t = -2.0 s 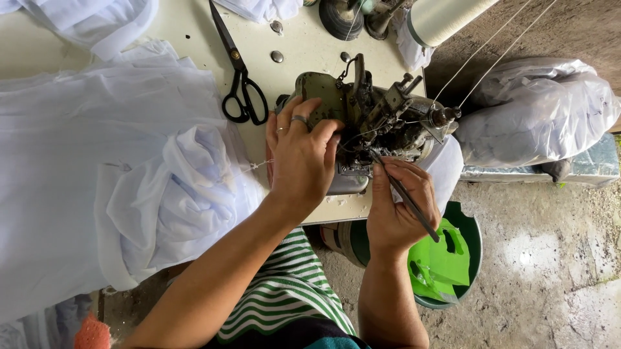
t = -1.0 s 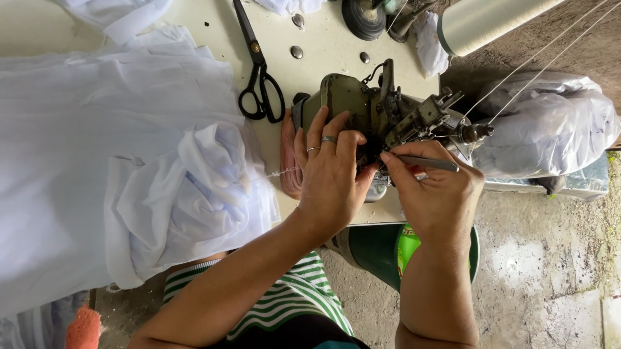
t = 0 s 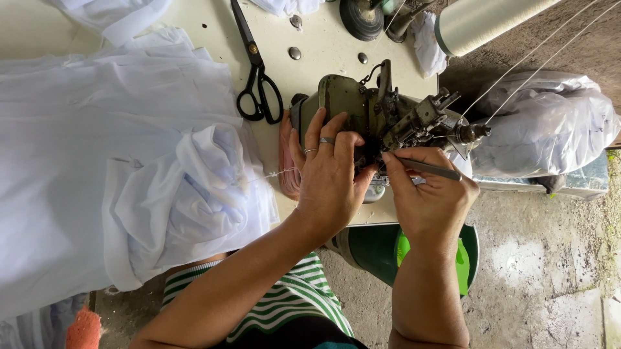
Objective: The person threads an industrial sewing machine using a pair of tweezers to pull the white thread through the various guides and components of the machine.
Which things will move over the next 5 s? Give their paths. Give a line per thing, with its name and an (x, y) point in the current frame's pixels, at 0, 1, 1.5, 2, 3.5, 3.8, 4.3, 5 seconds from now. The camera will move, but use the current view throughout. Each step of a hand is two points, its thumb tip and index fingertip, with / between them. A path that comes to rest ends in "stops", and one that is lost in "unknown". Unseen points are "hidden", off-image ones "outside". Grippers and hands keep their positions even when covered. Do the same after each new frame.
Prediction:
metal tweezers: (419, 166) (431, 177) (423, 208) (411, 209) (415, 205) (414, 208) (415, 210) (426, 228)
left hand: (372, 170)/(358, 148) (361, 165)/(359, 148) (365, 175)/(370, 168) (367, 180)/(373, 167) (379, 171)/(376, 158) (364, 172)/(378, 156) (360, 173)/(374, 160) (357, 166)/(379, 158)
right hand: (388, 152)/(398, 153) (394, 155)/(404, 156) (398, 178)/(411, 181) (393, 176)/(406, 182) (395, 174)/(405, 178) (394, 176)/(406, 181) (394, 177)/(405, 181) (410, 200)/(422, 206)

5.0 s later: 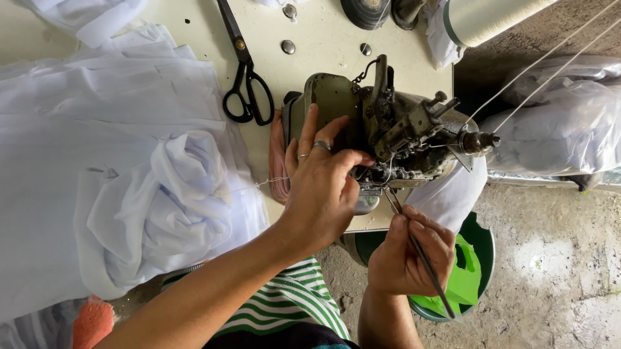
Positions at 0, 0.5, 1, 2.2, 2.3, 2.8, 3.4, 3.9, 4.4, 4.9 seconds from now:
metal tweezers: (419, 251) (418, 260) (414, 259) (386, 242) stops
white thread: (390, 169) (379, 164) (380, 162) (380, 165) (380, 166) (380, 166) (380, 166) (380, 166) (377, 164) (380, 171)
left hand: (345, 178)/(370, 170) (363, 185)/(356, 181) (365, 175)/(356, 178) (368, 170)/(359, 171) (368, 169)/(359, 171) (368, 170)/(359, 171) (368, 169)/(360, 171) (368, 169)/(360, 169) (366, 170)/(369, 173) (367, 157)/(369, 171)
right hand: (403, 218)/(417, 226) (399, 231)/(416, 240) (394, 227)/(411, 237) (375, 207)/(380, 212) (375, 206)/(382, 212) (378, 203)/(383, 210) (379, 203)/(385, 211) (380, 201)/(387, 210) (380, 196)/(380, 206) (377, 197)/(377, 207)

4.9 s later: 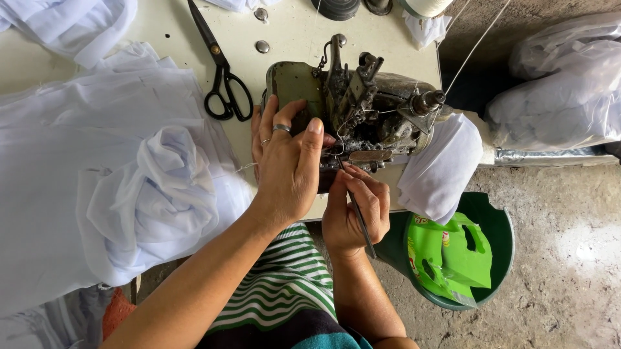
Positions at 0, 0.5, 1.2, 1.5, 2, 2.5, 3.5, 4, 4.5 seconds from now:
metal tweezers: (357, 208) (359, 209) (361, 215) (362, 218) (426, 210) (419, 219) (349, 137) (331, 129) (365, 135)
white thread: (340, 141) (341, 139) (344, 145) (343, 146) (340, 139) (341, 148) (324, 151) (318, 155) (312, 160)
left hand: (316, 125)/(334, 144) (316, 137)/(327, 141) (327, 124)/(338, 149) (318, 120)/(339, 147) (320, 132)/(330, 143) (313, 115)/(339, 142) (335, 159)/(316, 150) stops
right hand: (342, 167)/(342, 177) (343, 167)/(345, 175) (346, 171)/(346, 181) (347, 178)/(350, 186) (409, 182)/(420, 191) (401, 191)/(412, 197) (321, 130)/(334, 132) (321, 135)/(329, 132) (327, 131)/(338, 133)

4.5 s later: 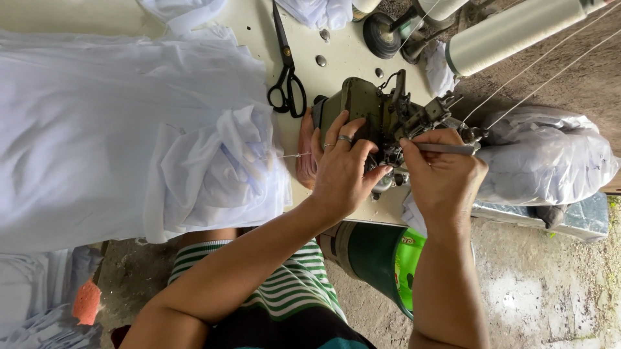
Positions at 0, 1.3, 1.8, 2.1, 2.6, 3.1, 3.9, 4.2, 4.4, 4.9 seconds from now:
metal tweezers: (436, 148) (435, 161) (446, 191) (419, 193) (418, 175) (413, 172) (478, 197) (478, 196) (430, 160) (420, 168)
white thread: (375, 161) (372, 162) (398, 153) (398, 153) (398, 150) (398, 149) (379, 145) (378, 145) (389, 153) (393, 158)
left hand: (387, 169)/(372, 154) (387, 173)/(372, 152) (387, 178)/(374, 160) (388, 186)/(370, 165) (385, 186)/(368, 164) (385, 187)/(369, 165) (375, 131)/(372, 131) (368, 110)/(367, 116) (380, 124)/(378, 125) (371, 138)/(367, 140)
right hand: (402, 140)/(414, 143) (410, 145)/(417, 148) (415, 168)/(433, 173) (396, 163)/(407, 173) (391, 153)/(404, 161) (391, 152)/(402, 161) (469, 171)/(474, 176) (471, 185)/(458, 173) (417, 159)/(417, 158) (390, 166)/(388, 171)

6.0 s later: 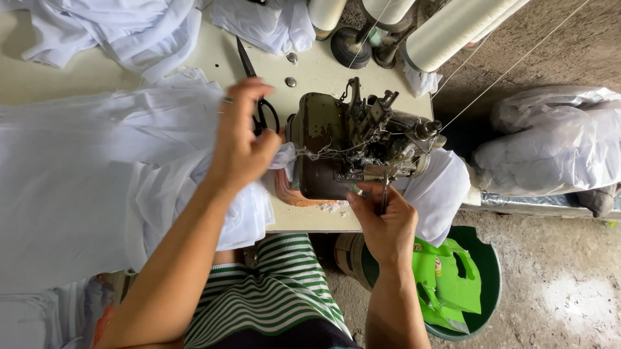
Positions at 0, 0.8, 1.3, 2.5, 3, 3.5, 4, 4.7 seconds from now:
metal tweezers: (384, 197) (420, 217) (421, 210) (382, 225) (403, 295) (440, 293) (361, 308) (447, 307)
white thread: (354, 174) (316, 173) (298, 160) (335, 185) (373, 229) (394, 223) (352, 232) (389, 247)
crumpled white fabric piece: (189, 202) (194, 197) (153, 200) (172, 203) stops
left hand: (267, 130)/(275, 88) (306, 211)/(280, 134) (86, 158)/(95, 152) (279, 302)/(270, 308) (220, 244)/(228, 225) (338, 197)/(333, 199) (343, 228)/(356, 210) (401, 317)/(433, 331)
right hand: (352, 197)/(360, 189) (425, 204)/(393, 210) (393, 195)/(391, 192) (364, 216)/(350, 211) (370, 289)/(355, 287) (410, 283)/(395, 276) (335, 305)/(323, 299) (401, 325)/(391, 281)

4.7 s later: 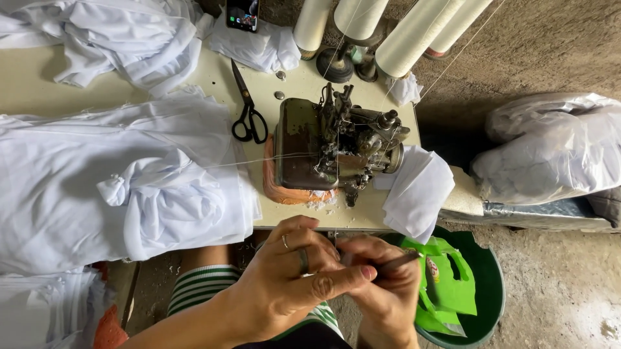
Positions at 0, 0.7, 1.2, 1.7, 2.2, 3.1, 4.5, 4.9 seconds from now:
metal tweezers: (390, 264) (385, 242) (357, 229) (355, 226) (396, 248) (355, 211) (343, 186) (344, 186)
white thread: (336, 208) (326, 187) (314, 190) (318, 185) (328, 193) (325, 157) stops
left hand: (345, 270)/(364, 271) (338, 259)/(342, 200) (318, 227)/(303, 231) (324, 229)/(335, 223) (308, 196)/(316, 204) (287, 174)/(318, 173) (294, 224)/(304, 218) (294, 225)/(305, 218)
right hand: (347, 278)/(345, 245) (340, 240)/(342, 241) (320, 233)/(330, 245) (322, 233)/(320, 234) (378, 236)/(378, 234) (332, 188)/(338, 188) (331, 160)/(331, 160) (332, 161)/(332, 162)

